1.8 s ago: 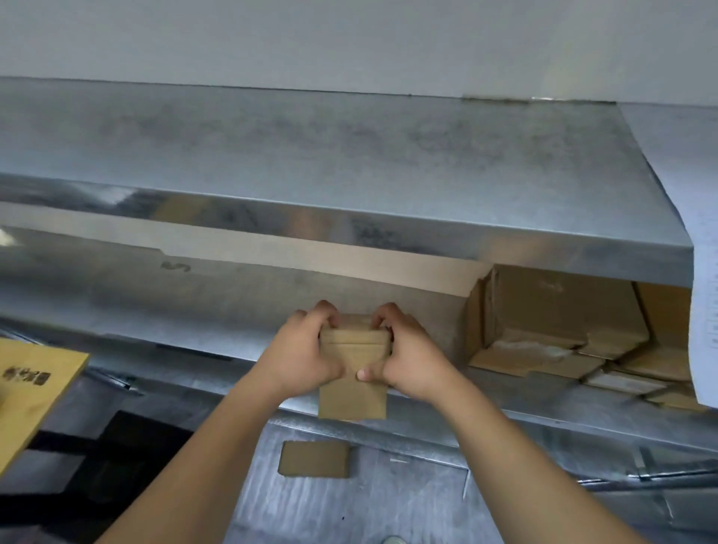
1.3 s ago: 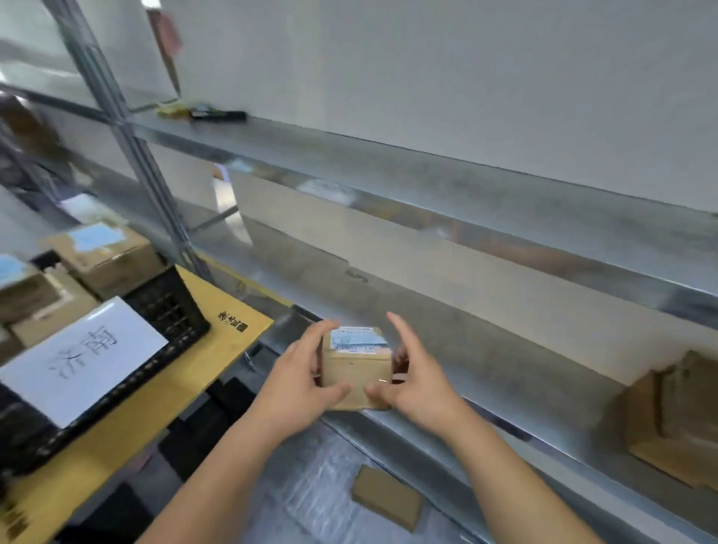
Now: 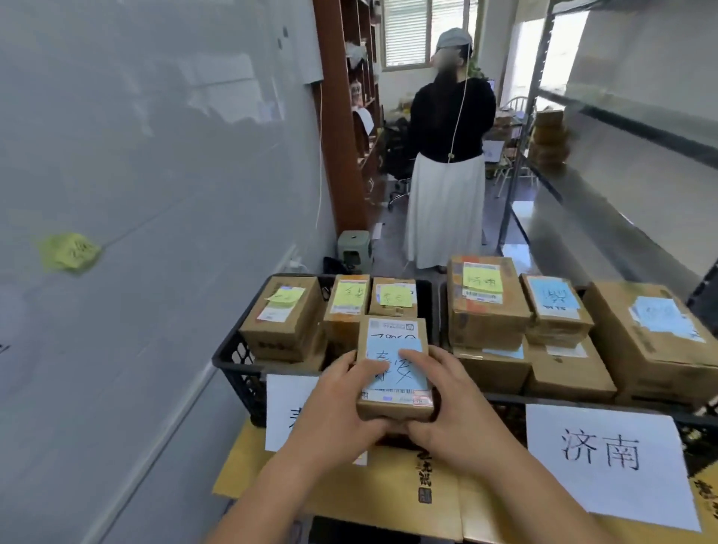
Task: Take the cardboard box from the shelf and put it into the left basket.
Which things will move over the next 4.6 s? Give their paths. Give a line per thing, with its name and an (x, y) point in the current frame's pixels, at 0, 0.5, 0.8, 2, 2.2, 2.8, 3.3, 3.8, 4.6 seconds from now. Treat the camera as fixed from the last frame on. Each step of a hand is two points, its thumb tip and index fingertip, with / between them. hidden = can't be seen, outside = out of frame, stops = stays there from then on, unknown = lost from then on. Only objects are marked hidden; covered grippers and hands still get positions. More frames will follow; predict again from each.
cardboard box with blue note on white shipping label: (395, 367) (317, 310) (264, 268) (261, 269) (261, 269) (261, 268) (259, 268) (253, 271) hidden
left hand: (395, 421)/(387, 362) (328, 358)/(316, 317) (270, 309)/(265, 274) (264, 302)/(265, 273) (265, 302)/(265, 272) (264, 299)/(266, 270) (262, 299)/(262, 260) (291, 331)/(293, 285) outside
right hand: (402, 425)/(400, 352) (326, 359)/(325, 305) (276, 307)/(279, 261) (315, 322)/(333, 282) (309, 310)/(341, 277) (307, 315)/(339, 290) (302, 312)/(332, 284) (325, 339)/(355, 301) outside

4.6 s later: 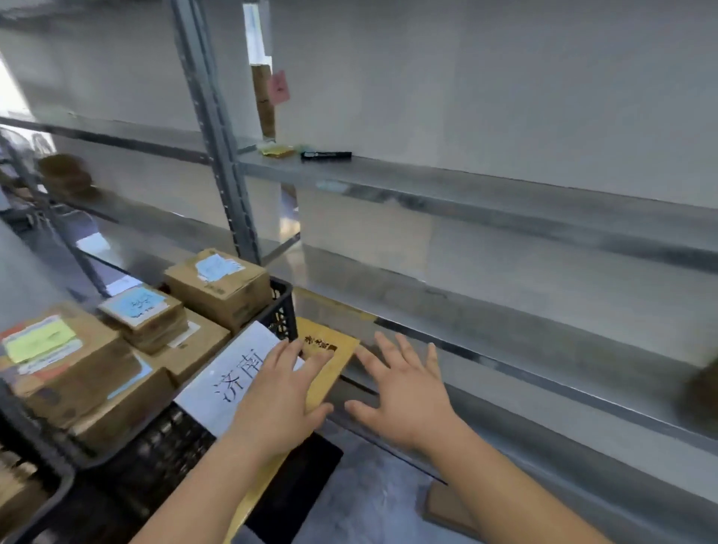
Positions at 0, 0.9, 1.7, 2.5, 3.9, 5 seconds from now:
cardboard box with yellow note and handwritten number: hidden outside outside outside (405, 465) outside
left hand: (334, 401)/(330, 344) (624, 376)/(641, 339) outside outside (391, 495)/(358, 424) outside
right hand: (347, 400)/(358, 341) (653, 375)/(685, 347) outside outside (405, 482)/(391, 410) outside

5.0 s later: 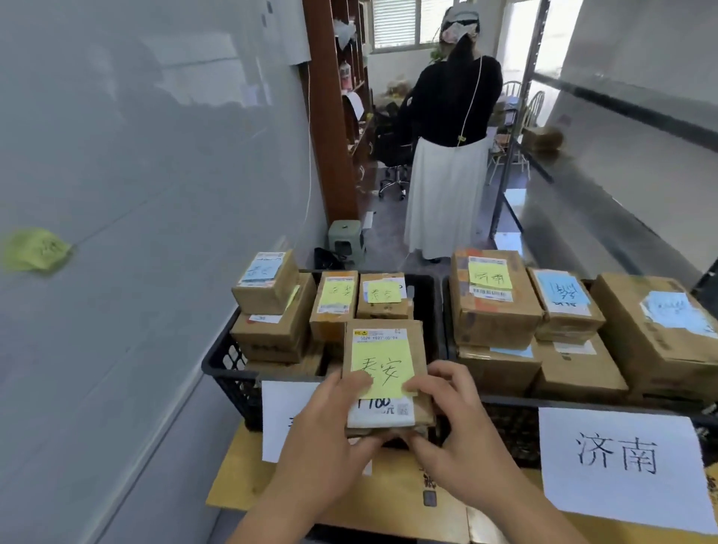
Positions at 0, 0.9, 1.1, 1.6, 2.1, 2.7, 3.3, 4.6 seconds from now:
cardboard box with yellow note and handwritten number: (385, 374) (286, 274) (298, 267) (319, 271) (322, 267) (371, 274) (385, 296) (357, 293)
small squarish cardboard box with yellow note: (385, 296) (385, 296) (382, 299) (390, 303) (402, 300) (436, 248) (435, 247) (407, 298)
left hand: (392, 432)/(373, 388) (289, 312)/(279, 276) (299, 301)/(292, 267) (318, 301)/(315, 271) (321, 299)/(316, 264) (369, 302)/(363, 276) (379, 326)/(378, 302) (346, 315)/(358, 293)
right hand: (402, 431)/(404, 390) (323, 322)/(332, 272) (356, 309)/(372, 270) (364, 315)/(378, 287) (381, 312)/(395, 288) (412, 269)/(425, 240) (413, 269)/(427, 241) (396, 324)/(403, 303)

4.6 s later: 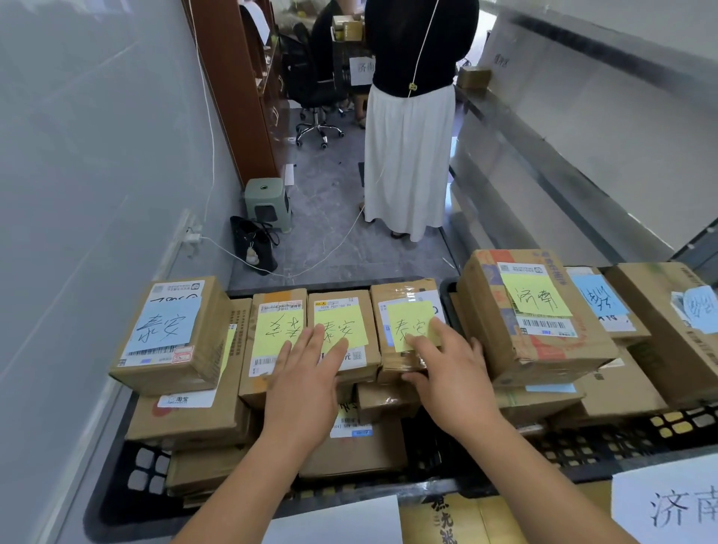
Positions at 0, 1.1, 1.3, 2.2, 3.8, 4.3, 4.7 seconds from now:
left hand: (330, 369)/(342, 332) (428, 447)/(421, 364) (538, 518)/(528, 415) unknown
right hand: (405, 371)/(408, 337) (452, 428)/(479, 361) (563, 496)/(596, 420) unknown

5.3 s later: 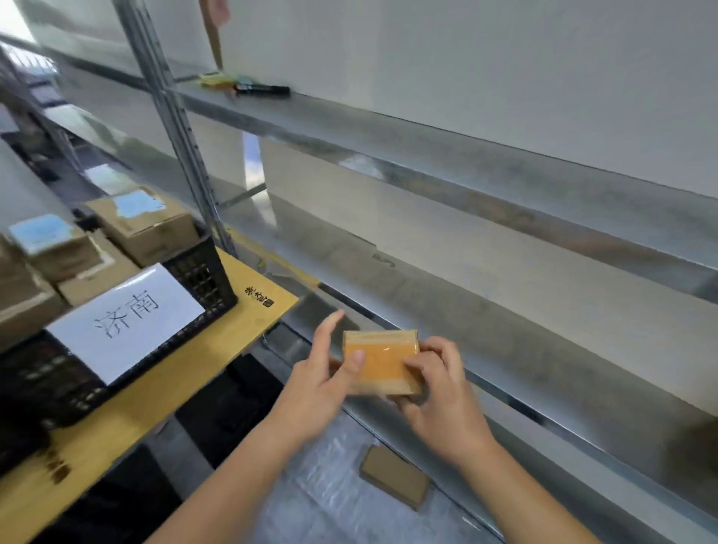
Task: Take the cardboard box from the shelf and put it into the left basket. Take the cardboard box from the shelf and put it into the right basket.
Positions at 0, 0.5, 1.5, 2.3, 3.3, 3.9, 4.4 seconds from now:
cardboard box with plain blue note: (381, 361) (176, 369) outside outside outside outside hidden
left hand: (362, 352)/(342, 309) (231, 410)/(212, 361) outside outside outside outside outside/(15, 335)
right hand: (396, 400)/(406, 360) (244, 405)/(253, 332) outside outside outside outside (20, 393)/(67, 328)

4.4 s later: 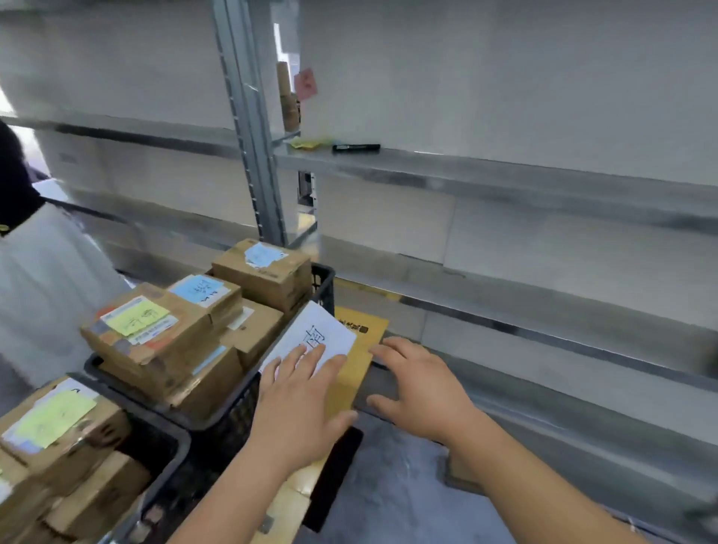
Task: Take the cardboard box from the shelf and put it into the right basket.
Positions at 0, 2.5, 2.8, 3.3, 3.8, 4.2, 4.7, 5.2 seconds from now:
small yellow-taped box with blue note: hidden hidden outside (696, 361) (624, 359) (583, 355) (501, 360) (399, 330)
left hand: (356, 410)/(343, 352) outside outside outside/(667, 330) (629, 364)/(609, 333) (581, 387)/(572, 360) (518, 398)/(517, 379) (424, 353)/(398, 327)
right hand: (368, 396)/(369, 343) outside outside (691, 372)/(687, 344) (638, 392)/(637, 366) (614, 369)/(595, 331) (516, 373)/(495, 339) (414, 337)/(389, 310)

